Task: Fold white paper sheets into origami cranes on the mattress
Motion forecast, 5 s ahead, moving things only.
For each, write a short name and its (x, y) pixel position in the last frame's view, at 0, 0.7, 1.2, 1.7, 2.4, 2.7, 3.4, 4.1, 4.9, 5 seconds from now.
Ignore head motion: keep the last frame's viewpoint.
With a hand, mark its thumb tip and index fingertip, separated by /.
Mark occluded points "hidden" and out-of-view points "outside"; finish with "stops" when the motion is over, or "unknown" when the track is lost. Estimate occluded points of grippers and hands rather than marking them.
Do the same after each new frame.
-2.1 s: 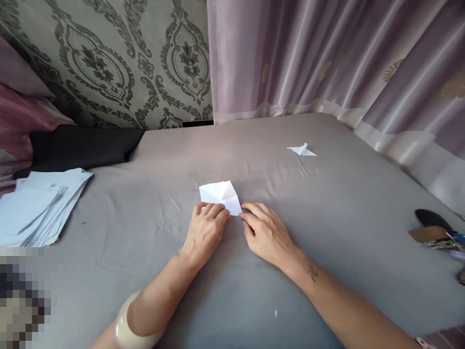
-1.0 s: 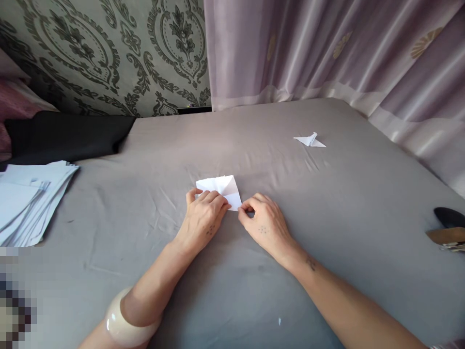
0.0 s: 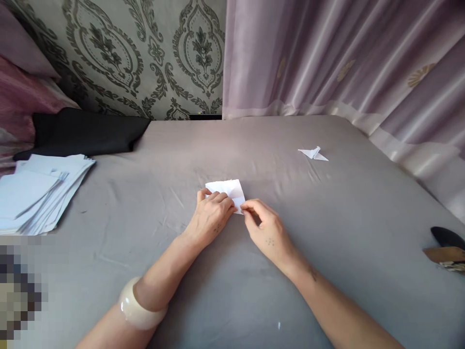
partly folded white origami paper: (227, 193) (227, 194) (227, 193) (227, 195) (221, 198) (222, 201) (220, 197) (219, 196) (214, 199) (213, 199)
left hand: (235, 205)/(230, 211) (226, 205)/(225, 198) (222, 201)/(223, 196) (221, 200)/(224, 196) (205, 223)/(216, 218) (207, 237)/(210, 220) (201, 221)/(206, 220) (202, 216)/(204, 221) (207, 232)/(212, 232) (213, 234)/(214, 231)
right hand: (251, 211)/(241, 210) (244, 224)/(231, 218) (235, 221)/(228, 209) (237, 223)/(230, 211) (231, 221)/(224, 221) (225, 225)/(220, 225) (219, 215)/(219, 218) (219, 212)/(223, 216) stops

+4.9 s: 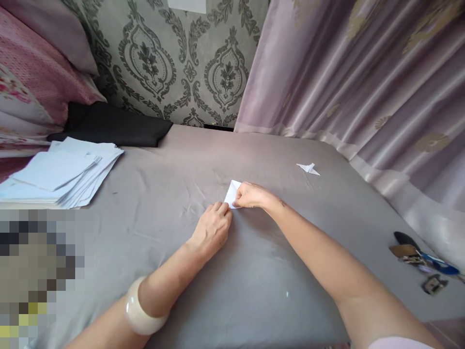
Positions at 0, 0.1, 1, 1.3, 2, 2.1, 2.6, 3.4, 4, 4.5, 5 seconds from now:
left hand: (226, 220)/(229, 222) (233, 222)/(231, 221) (243, 224)/(239, 208) (243, 224)/(239, 207) (242, 224)/(239, 207) (242, 225)/(239, 208) (239, 225)/(239, 210) (226, 216)/(231, 216) (224, 204)/(224, 209) stops
right hand: (239, 206)/(242, 207) (239, 206)/(242, 206) (249, 206)/(251, 208) (246, 202)/(248, 206) (257, 213)/(249, 207) (252, 215)/(244, 206) (246, 220)/(239, 206) (241, 224)/(235, 207) stops

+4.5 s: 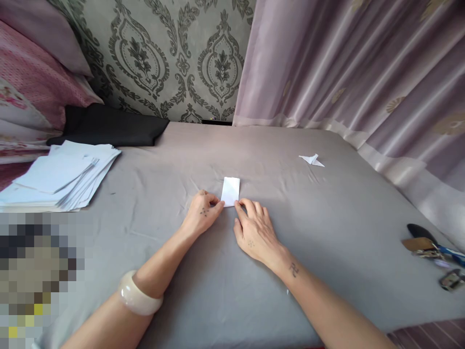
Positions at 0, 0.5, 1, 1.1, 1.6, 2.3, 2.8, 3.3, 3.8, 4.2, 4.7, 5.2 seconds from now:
partly folded white origami paper: (230, 192) (230, 193) (230, 192) (230, 192) (228, 193) (231, 192) (235, 194) (236, 202) (234, 196) (232, 195) (231, 193) (230, 191)
left hand: (222, 201)/(220, 208) (222, 204)/(220, 208) (219, 204)/(219, 208) (217, 201)/(216, 206) (212, 193)/(211, 200) (215, 201)/(223, 200) (226, 211)/(238, 203) (223, 208)/(232, 206) (232, 213)/(238, 208) (235, 211)/(234, 211) (236, 204)/(232, 208) (235, 204)/(232, 207)
right hand: (239, 220)/(233, 202) (240, 218)/(232, 203) (235, 221)/(229, 204) (232, 221)/(228, 204) (222, 223)/(219, 205) (242, 218)/(237, 203) (247, 204)/(242, 196) (251, 199)/(244, 194) (256, 214)/(243, 209) (252, 215)/(244, 212) (248, 210)/(247, 214) (248, 208)/(247, 213)

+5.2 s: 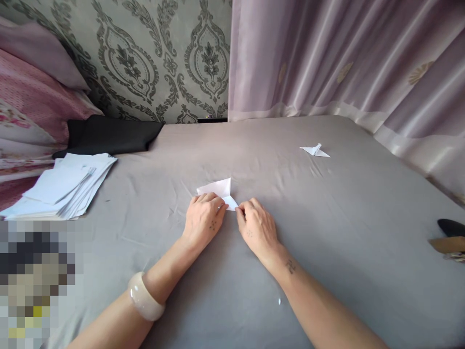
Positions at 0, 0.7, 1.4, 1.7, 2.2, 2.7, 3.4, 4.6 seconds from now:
left hand: (225, 205)/(223, 208) (225, 202)/(222, 208) (225, 202)/(223, 208) (225, 203)/(223, 207) (224, 203)/(222, 204) (215, 199)/(217, 202) (213, 191)/(213, 197) (189, 213)/(199, 209)
right hand: (240, 208)/(240, 213) (243, 208)/(242, 212) (250, 221)/(235, 210) (249, 219)/(235, 214) (237, 223)/(225, 207) (230, 222)/(224, 207) (228, 222)/(224, 208) (227, 214)/(226, 220)

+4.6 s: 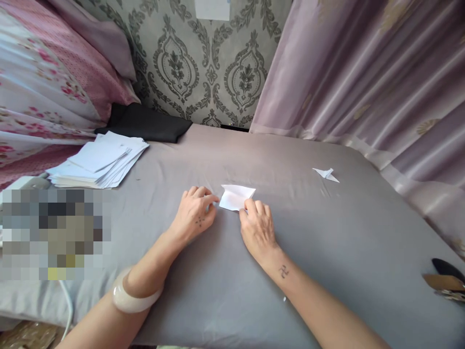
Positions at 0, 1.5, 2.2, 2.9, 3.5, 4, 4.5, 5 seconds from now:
partly folded white origami paper: (235, 198) (230, 191) (229, 190) (230, 190) stops
left hand: (211, 205)/(219, 203) (218, 202)/(218, 206) (218, 204)/(220, 208) (220, 203)/(225, 206) (232, 216)/(229, 215) (232, 216)/(234, 206) (231, 217)/(234, 207) (223, 213)/(227, 211)
right hand: (245, 213)/(241, 218) (232, 200)/(236, 205) (231, 200)/(234, 204) (232, 200)/(234, 203) (238, 185)/(239, 195) (251, 196)/(243, 191) (246, 211)/(236, 202) (245, 217)/(234, 204)

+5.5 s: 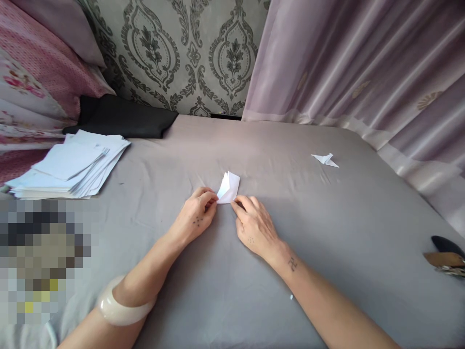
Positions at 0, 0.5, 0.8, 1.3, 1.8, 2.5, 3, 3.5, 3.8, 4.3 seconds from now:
partly folded white origami paper: (228, 189) (228, 188) (228, 189) (226, 188) (227, 189) (228, 189) (231, 190) (239, 190) (242, 187) (240, 200)
left hand: (215, 202)/(219, 203) (215, 202)/(219, 204) (214, 203)/(219, 205) (206, 195)/(208, 197) (205, 194)/(207, 197) (206, 197)/(211, 198) (214, 198)/(225, 196) (228, 213)/(241, 211) (226, 206)/(240, 199) (234, 208)/(240, 209)
right hand: (243, 216)/(229, 205) (230, 220)/(226, 202) (230, 220)/(224, 201) (227, 219)/(218, 203) (216, 221)/(217, 202) (228, 222)/(228, 206) (245, 216)/(237, 206) (250, 203)/(255, 182) (254, 195)/(249, 197) (262, 205)/(252, 199)

